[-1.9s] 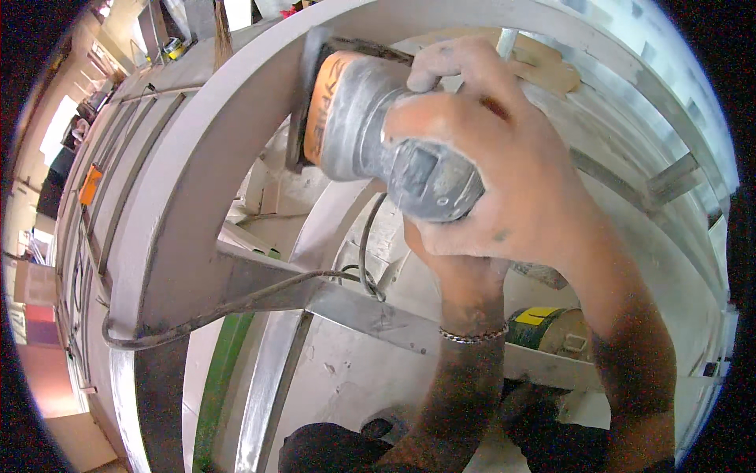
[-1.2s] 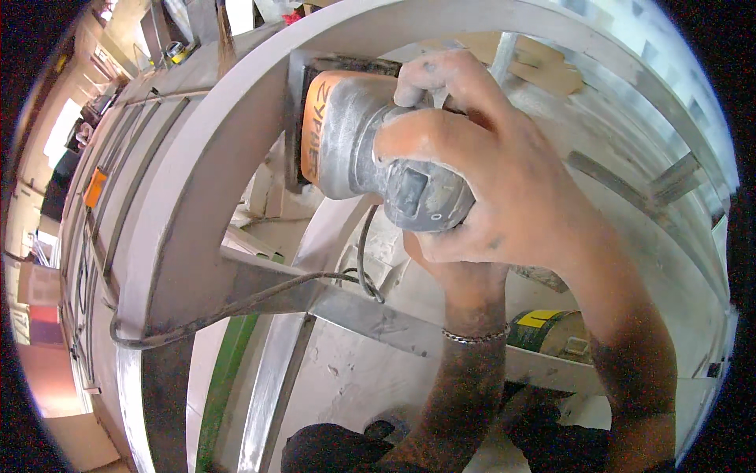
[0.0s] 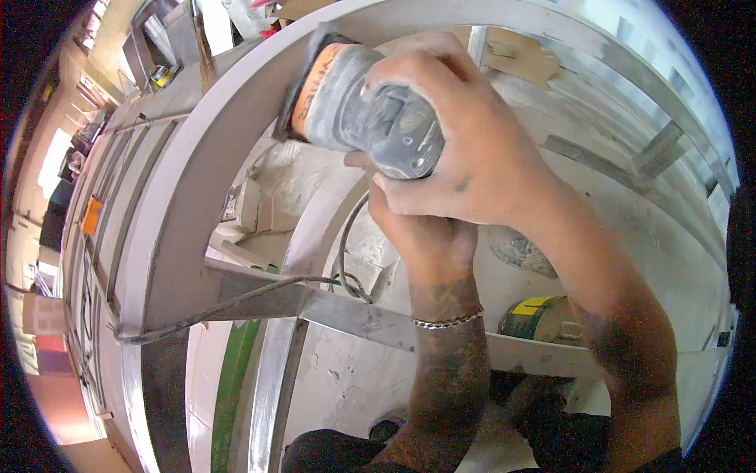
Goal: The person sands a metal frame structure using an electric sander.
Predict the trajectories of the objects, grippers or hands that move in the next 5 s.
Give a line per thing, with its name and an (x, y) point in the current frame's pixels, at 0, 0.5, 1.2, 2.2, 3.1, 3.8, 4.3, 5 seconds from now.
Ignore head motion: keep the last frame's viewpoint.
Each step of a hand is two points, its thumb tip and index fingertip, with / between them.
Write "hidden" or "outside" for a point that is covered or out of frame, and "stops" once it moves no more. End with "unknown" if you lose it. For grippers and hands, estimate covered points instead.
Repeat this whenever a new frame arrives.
orange and grey electric sander: (358, 104) (363, 96) (313, 155) (327, 145) (342, 131) (365, 100) (348, 114) (376, 90)
left hand: (429, 143)/(406, 112) (373, 138)/(402, 101) (387, 164)/(379, 138) (402, 150)/(390, 127) (397, 152)/(407, 119) (398, 136)/(406, 105) (395, 154)/(400, 116) (418, 124)/(426, 90)
right hand: (397, 162)/(381, 76) (396, 156)/(388, 66) (368, 205)/(309, 141) (389, 207)/(337, 149) (397, 186)/(352, 135) (410, 160)/(377, 92) (394, 176)/(353, 122) (420, 151)/(382, 86)

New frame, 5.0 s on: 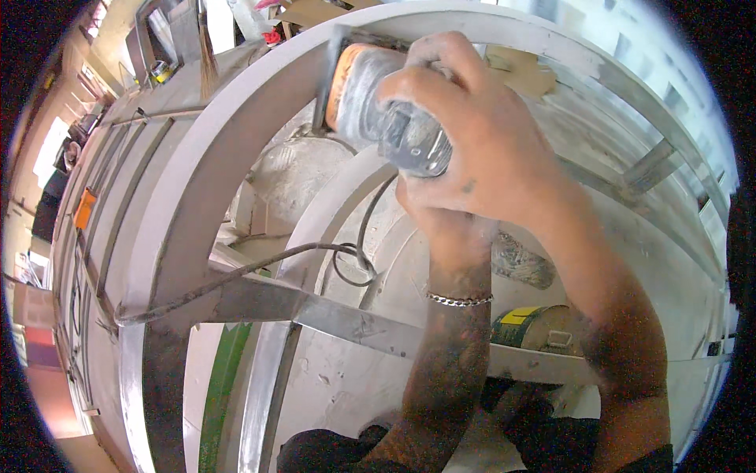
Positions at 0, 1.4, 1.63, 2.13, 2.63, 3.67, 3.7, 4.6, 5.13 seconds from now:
orange and grey electric sander: (380, 103) (412, 78) (384, 86) (358, 108) (438, 73) (349, 128) (342, 135) (346, 133) (310, 168)
left hand: (419, 139)/(428, 105) (433, 113)/(450, 85) (421, 121)/(438, 89) (404, 144)/(406, 100) (437, 99)/(471, 76) unknown
right hand: (420, 165)/(388, 101) (436, 150)/(435, 63) (420, 158)/(403, 75) (401, 162)/(361, 102) (450, 126)/(452, 45) (400, 180)/(356, 132) (398, 184)/(351, 139) (392, 187)/(345, 135) (364, 224)/(318, 192)

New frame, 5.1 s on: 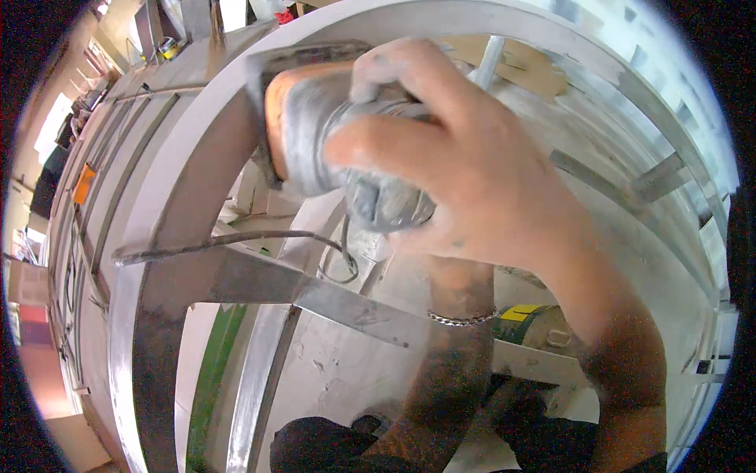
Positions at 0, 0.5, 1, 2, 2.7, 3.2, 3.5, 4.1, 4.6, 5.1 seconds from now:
orange and grey electric sander: (337, 140) (350, 124) (426, 72) (396, 79) (392, 83) (394, 79) (352, 111) (370, 94) (387, 87) (397, 91)
right hand: (386, 204)/(346, 163) (399, 185)/(357, 134) (446, 136)/(436, 58) (426, 142)/(409, 61) (423, 131)/(404, 65) (427, 142)/(404, 58) (397, 161)/(362, 104) (406, 151)/(376, 73) (412, 164)/(398, 86) (425, 171)/(404, 90)

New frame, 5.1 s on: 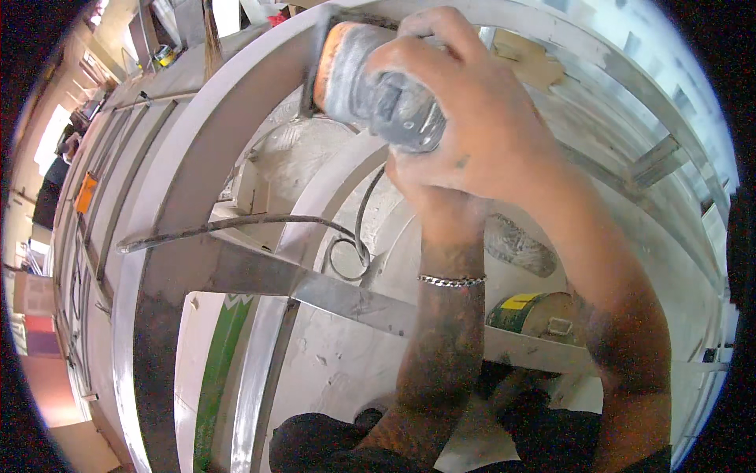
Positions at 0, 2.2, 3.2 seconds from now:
orange and grey electric sander: (374, 83) (393, 63) (396, 59)
left hand: (409, 118)/(420, 78) (426, 98)/(435, 71) (414, 94)/(440, 67)
right hand: (405, 158)/(378, 81) (426, 126)/(408, 46) (421, 131)/(417, 37)

